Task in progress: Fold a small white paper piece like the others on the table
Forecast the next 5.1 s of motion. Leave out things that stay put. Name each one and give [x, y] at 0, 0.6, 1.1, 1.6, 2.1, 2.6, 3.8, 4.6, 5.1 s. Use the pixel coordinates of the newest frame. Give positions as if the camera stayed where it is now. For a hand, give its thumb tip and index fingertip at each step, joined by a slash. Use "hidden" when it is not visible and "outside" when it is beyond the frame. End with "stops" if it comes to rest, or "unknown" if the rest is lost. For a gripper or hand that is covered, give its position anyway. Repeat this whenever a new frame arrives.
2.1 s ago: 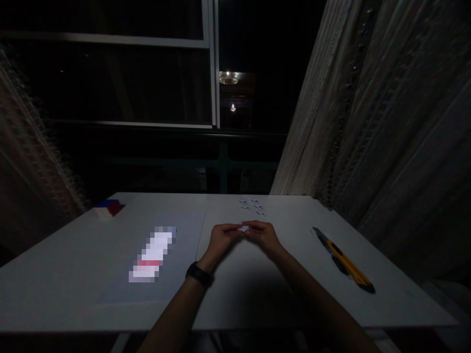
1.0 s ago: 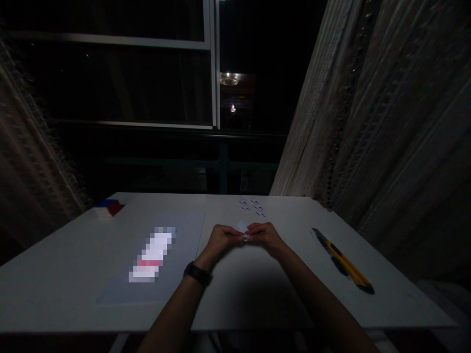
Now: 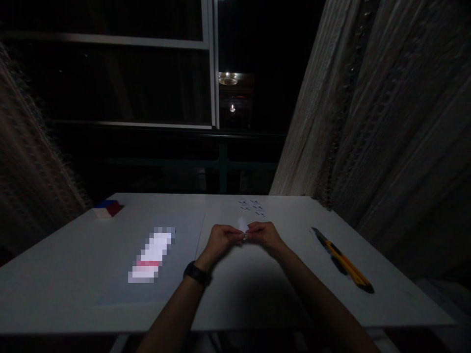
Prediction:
left hand: [244, 237]/[243, 236] [244, 233]/[242, 232] [244, 231]/[242, 231] [245, 239]/[242, 235] [246, 240]/[242, 240] [246, 238]/[243, 234] [244, 231]/[242, 231] [241, 223]/[239, 224] [243, 230]/[239, 232]

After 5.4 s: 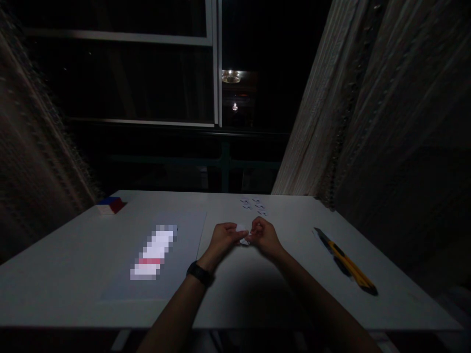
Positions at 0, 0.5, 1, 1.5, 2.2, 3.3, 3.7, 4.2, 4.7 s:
small white folded paper: [244, 234] [241, 230] [244, 233] [246, 235] [250, 224] [245, 228] [247, 231] [244, 224] [244, 231]
left hand: [248, 233]/[242, 232] [246, 233]/[240, 227] [245, 231]/[241, 231] [247, 234]/[244, 234] [243, 228]/[245, 231] [239, 228]/[240, 237] [241, 229]/[242, 237] [239, 225]/[240, 234] [243, 227]/[243, 234]
right hand: [245, 238]/[254, 232] [240, 245]/[242, 226] [239, 246]/[240, 226] [241, 246]/[240, 230] [248, 225]/[245, 231] [242, 229]/[243, 234] [243, 229]/[243, 233] [242, 228]/[245, 237] [249, 226]/[247, 219]

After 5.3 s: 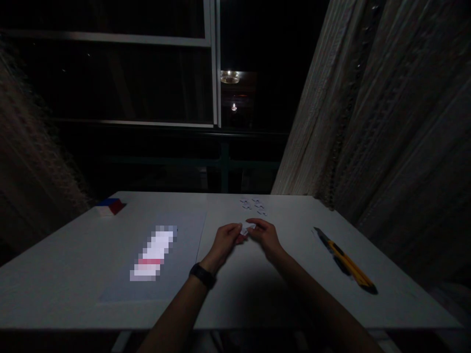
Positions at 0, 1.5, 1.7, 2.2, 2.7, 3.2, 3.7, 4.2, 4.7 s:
right hand: [249, 229]/[247, 222] [246, 230]/[245, 230] [246, 231]/[245, 230] [245, 230]/[246, 234] [245, 234]/[243, 232] stops

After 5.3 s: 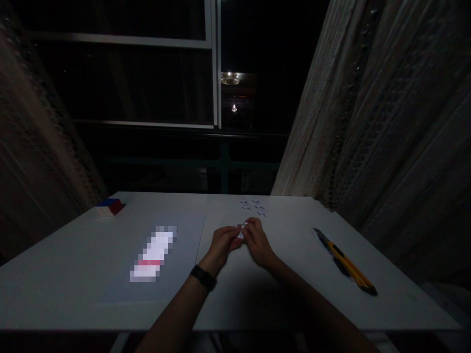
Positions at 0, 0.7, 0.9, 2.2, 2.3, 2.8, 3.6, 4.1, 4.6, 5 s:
right hand: [246, 231]/[242, 233] [246, 229]/[244, 227] [246, 229]/[244, 228] [246, 232]/[244, 231] [246, 232]/[244, 231] [245, 232]/[243, 232] [242, 234]/[242, 231] [243, 235]/[242, 231] [244, 234]/[244, 230] [246, 230]/[254, 217]

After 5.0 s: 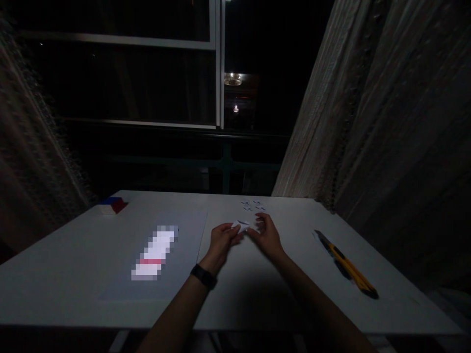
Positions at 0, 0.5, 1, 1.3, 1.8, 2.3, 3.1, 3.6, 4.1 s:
small white folded paper: [244, 227] [247, 233] [248, 229] [246, 233] [246, 238] [244, 239] [245, 233] stops
left hand: [241, 227]/[238, 226] [246, 233]/[243, 234] [246, 230]/[242, 228] [244, 229]/[240, 230] [245, 234]/[241, 235] [245, 231]/[242, 235] [247, 227]/[244, 229] stops
right hand: [249, 230]/[256, 217] [243, 240]/[246, 230] [246, 235]/[248, 224] [254, 224]/[249, 220] [250, 229]/[249, 235] [247, 232]/[249, 235] [249, 228]/[247, 234] stops

